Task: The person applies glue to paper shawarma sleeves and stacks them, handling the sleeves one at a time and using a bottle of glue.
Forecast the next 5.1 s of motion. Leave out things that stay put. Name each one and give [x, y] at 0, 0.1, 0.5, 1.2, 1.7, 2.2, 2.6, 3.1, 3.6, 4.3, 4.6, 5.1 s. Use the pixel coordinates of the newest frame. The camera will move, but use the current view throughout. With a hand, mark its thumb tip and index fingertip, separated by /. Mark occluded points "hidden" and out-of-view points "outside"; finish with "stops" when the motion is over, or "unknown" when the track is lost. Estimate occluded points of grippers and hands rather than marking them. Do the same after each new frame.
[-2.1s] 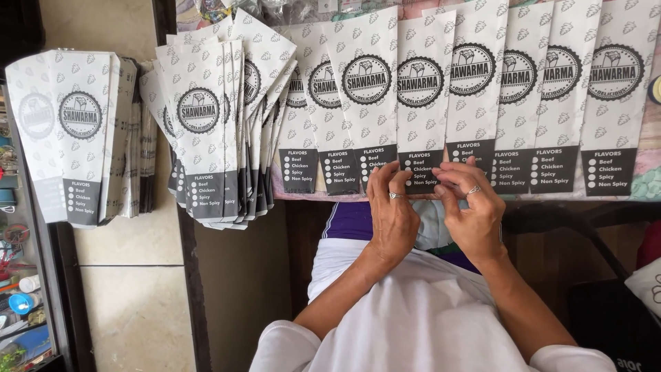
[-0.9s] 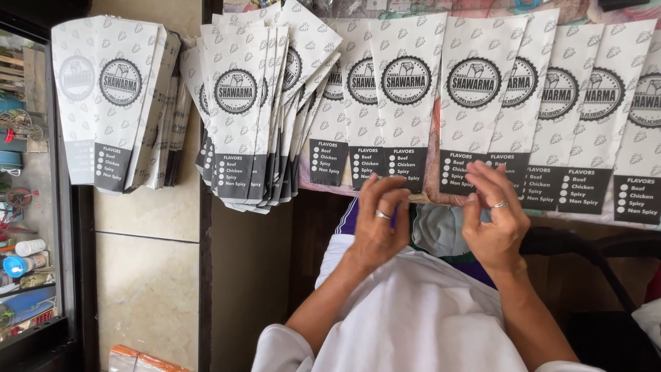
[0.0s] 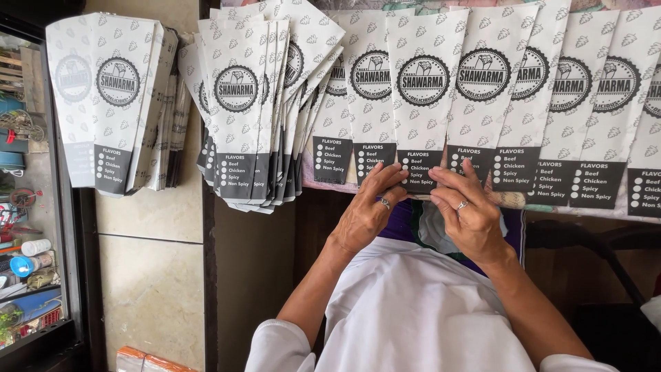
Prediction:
left hand: [406, 195]/[403, 192] [406, 193]/[403, 191] [407, 186]/[403, 190] [427, 185]/[405, 171] [401, 181]/[398, 175] [399, 182]/[396, 170] [395, 182]/[398, 172] [360, 187]/[357, 178] [353, 188]/[359, 185] [359, 182]/[355, 187] [364, 175]/[352, 172] [352, 174]/[350, 170]
right hand: [430, 192]/[432, 192] [430, 188]/[433, 190] [430, 183]/[436, 191] [429, 180]/[431, 171] [422, 181]/[429, 170] [429, 182]/[432, 172] [430, 185]/[432, 175] [416, 179]/[410, 171] [377, 188]/[378, 184] [375, 178]/[383, 183] stops

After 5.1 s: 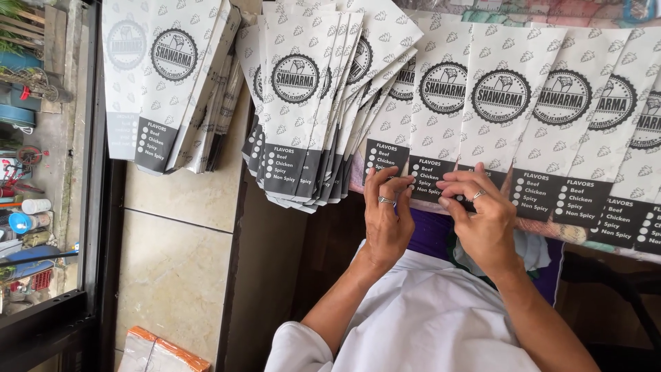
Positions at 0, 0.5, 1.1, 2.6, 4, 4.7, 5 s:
left hand: [408, 186]/[408, 182] [398, 189]/[407, 183] [360, 188]/[367, 176] [373, 182]/[362, 172] [361, 179]/[361, 169] [502, 256]/[492, 252] [490, 257]/[487, 248]
right hand: [438, 195]/[445, 199] [436, 196]/[441, 196] [379, 197]/[385, 186] [391, 187]/[400, 189] [397, 191]/[401, 187] [512, 263]/[516, 254] [510, 264]/[520, 266]

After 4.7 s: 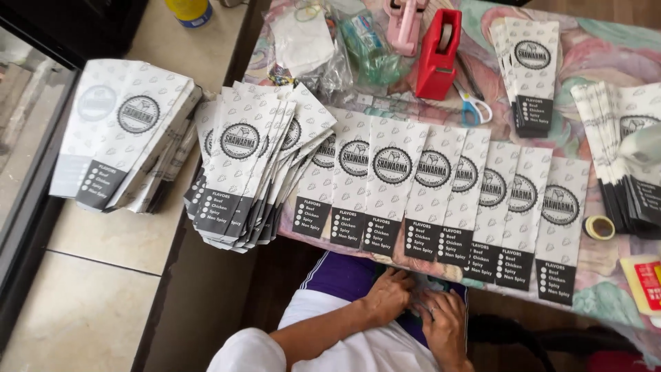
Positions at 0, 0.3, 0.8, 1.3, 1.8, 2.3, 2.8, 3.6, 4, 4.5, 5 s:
batch of paper shawarma sleeves: [439, 198] [439, 198] [439, 198] [439, 198] [439, 198] [439, 198] [439, 198] [439, 198] [430, 197] [421, 195] [411, 196]
left hand: [413, 301]/[406, 299] [405, 305]/[403, 296] [406, 300]/[406, 299] [404, 305]/[405, 300] [407, 304]/[406, 303] [404, 304]/[407, 303] [404, 309]/[403, 304] [400, 293]/[380, 277] [363, 208]/[345, 172] [406, 192]/[369, 165] [431, 204]/[394, 181]
right hand: [417, 304]/[420, 296] [414, 304]/[421, 305] [430, 307]/[429, 306] [416, 307]/[425, 309] [420, 310]/[428, 315] [424, 314]/[425, 310] [426, 315]/[434, 321] [554, 274]/[572, 256] [503, 238]/[537, 219] [463, 228]/[500, 217] [439, 221]/[467, 203]

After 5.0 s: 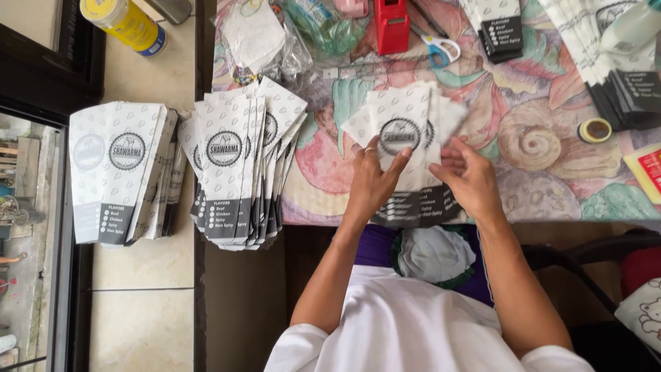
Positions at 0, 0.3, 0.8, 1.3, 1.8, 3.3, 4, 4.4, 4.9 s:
batch of paper shawarma sleeves: [410, 152] [402, 155] [391, 143] [393, 139] [406, 139] [399, 147] [399, 157] [421, 162] [427, 177]
left hand: [412, 152]/[376, 141] [388, 158]/[359, 152] [386, 163]/[370, 151] [405, 162]/[395, 147] [423, 169]/[402, 163] [399, 157]/[375, 143] [415, 177]/[400, 153] [381, 172]/[346, 134] [387, 177]/[366, 140]
right hand: [430, 167]/[455, 141] [425, 166]/[445, 146] [406, 173]/[414, 151] [431, 161]/[427, 151] [448, 160]/[440, 136] [494, 157]/[509, 155] [462, 168]/[474, 155] [486, 176]/[497, 155] [538, 174]/[550, 153]

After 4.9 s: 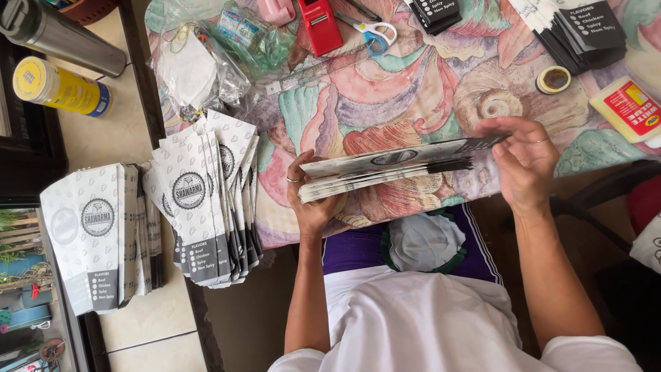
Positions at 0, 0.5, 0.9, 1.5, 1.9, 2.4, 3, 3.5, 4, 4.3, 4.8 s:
batch of paper shawarma sleeves: [393, 168] [388, 165] [383, 176] [390, 162] [411, 198] [416, 290] [469, 298] [461, 275] [470, 267] [455, 247] [465, 220]
left hand: [341, 185]/[312, 153] [343, 182]/[307, 154] [342, 180]/[315, 159] [341, 176]/[327, 154] [350, 214]/[339, 178] [485, 305]/[473, 310] [437, 287]/[419, 306] [481, 315]/[470, 273] [439, 265]/[437, 268] [464, 281]/[460, 241] [422, 221]/[429, 206]
right hand: [491, 147]/[498, 122] [506, 134]/[493, 120] [453, 169]/[457, 140] [457, 163]/[466, 138] [502, 189]/[524, 152] [499, 297]/[501, 289] [514, 302]/[505, 290] [478, 285]/[481, 279] [512, 268]/[515, 268] [488, 262]/[477, 233] [499, 178]/[485, 148]

